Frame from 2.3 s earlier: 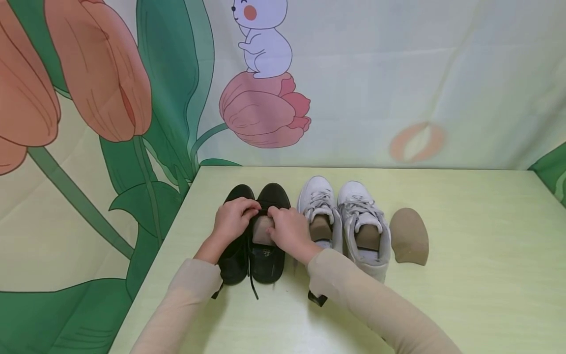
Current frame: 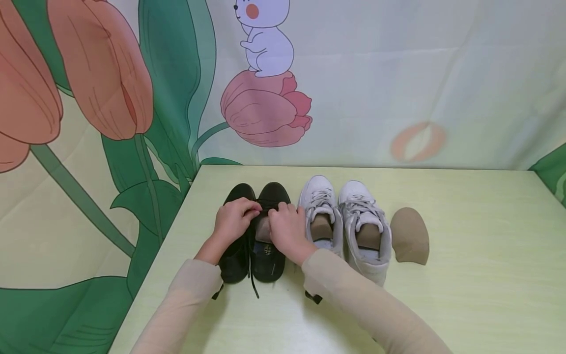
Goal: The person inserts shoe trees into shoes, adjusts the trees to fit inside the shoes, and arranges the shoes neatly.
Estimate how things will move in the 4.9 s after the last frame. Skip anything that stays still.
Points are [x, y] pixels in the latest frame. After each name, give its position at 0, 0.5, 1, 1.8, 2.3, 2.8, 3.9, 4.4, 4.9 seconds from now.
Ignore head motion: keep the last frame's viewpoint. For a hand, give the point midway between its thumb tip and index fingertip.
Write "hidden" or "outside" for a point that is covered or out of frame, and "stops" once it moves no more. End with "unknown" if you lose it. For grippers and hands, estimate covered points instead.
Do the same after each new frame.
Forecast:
right hand: [268, 218] [268, 213] [267, 212] [265, 210] [269, 210] [269, 211] [303, 203] [340, 202] [366, 204]

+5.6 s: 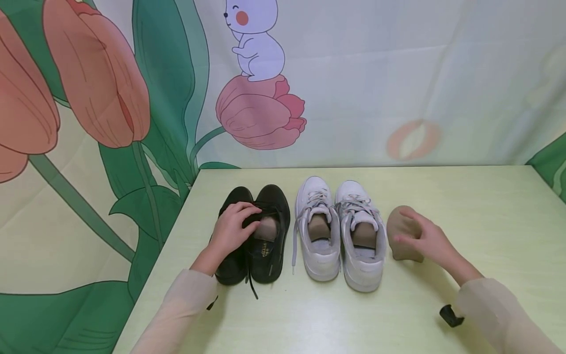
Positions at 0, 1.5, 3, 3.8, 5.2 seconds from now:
beige shoe tree insert: [405, 234] [408, 232] [406, 207] [389, 202] [360, 198]
left hand: [257, 212] [237, 213] [228, 219] [227, 211] [225, 216]
right hand: [378, 218] [387, 231] [386, 207] [372, 203] [349, 202]

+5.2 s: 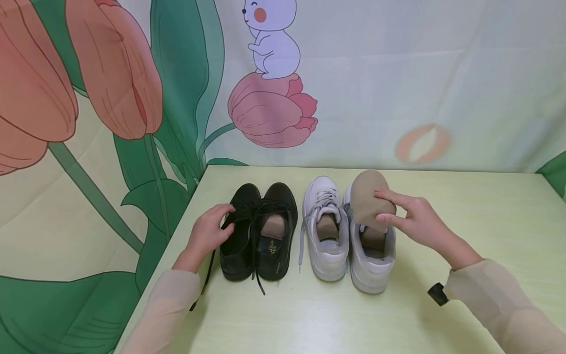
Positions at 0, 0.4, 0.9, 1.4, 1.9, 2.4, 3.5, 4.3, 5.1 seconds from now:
beige shoe tree insert: [372, 200] [365, 201] [350, 204] [331, 210] [312, 216] [291, 229] [257, 241] [245, 245] [235, 244]
right hand: [359, 203] [353, 204] [339, 207] [322, 213] [305, 219] [286, 227] [254, 237] [242, 241] [232, 238]

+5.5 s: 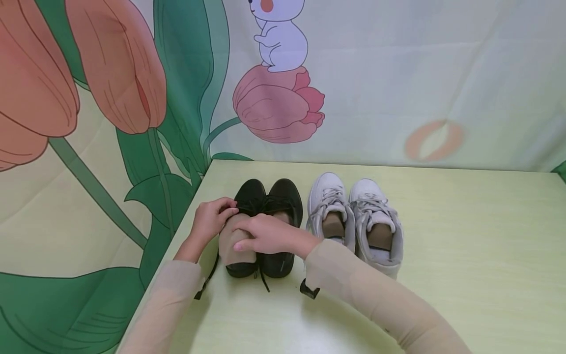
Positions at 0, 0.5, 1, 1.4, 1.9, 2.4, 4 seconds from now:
beige shoe tree insert: [237, 240] [234, 234] [234, 231] [235, 229] stops
right hand: [233, 234] [229, 225] [229, 220] [231, 216] [232, 217] [233, 217] [238, 216]

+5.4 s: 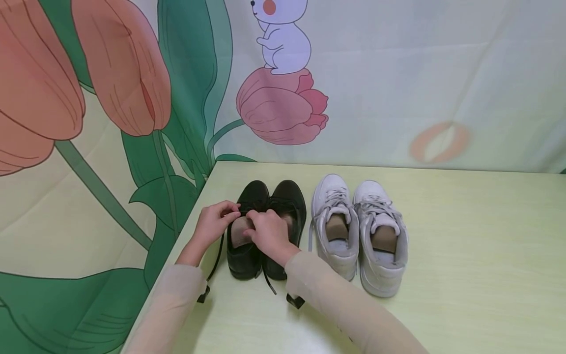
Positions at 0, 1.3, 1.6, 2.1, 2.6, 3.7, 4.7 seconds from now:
right hand: [244, 221] [247, 222] [249, 225] [250, 228] [252, 232] [252, 234] unknown

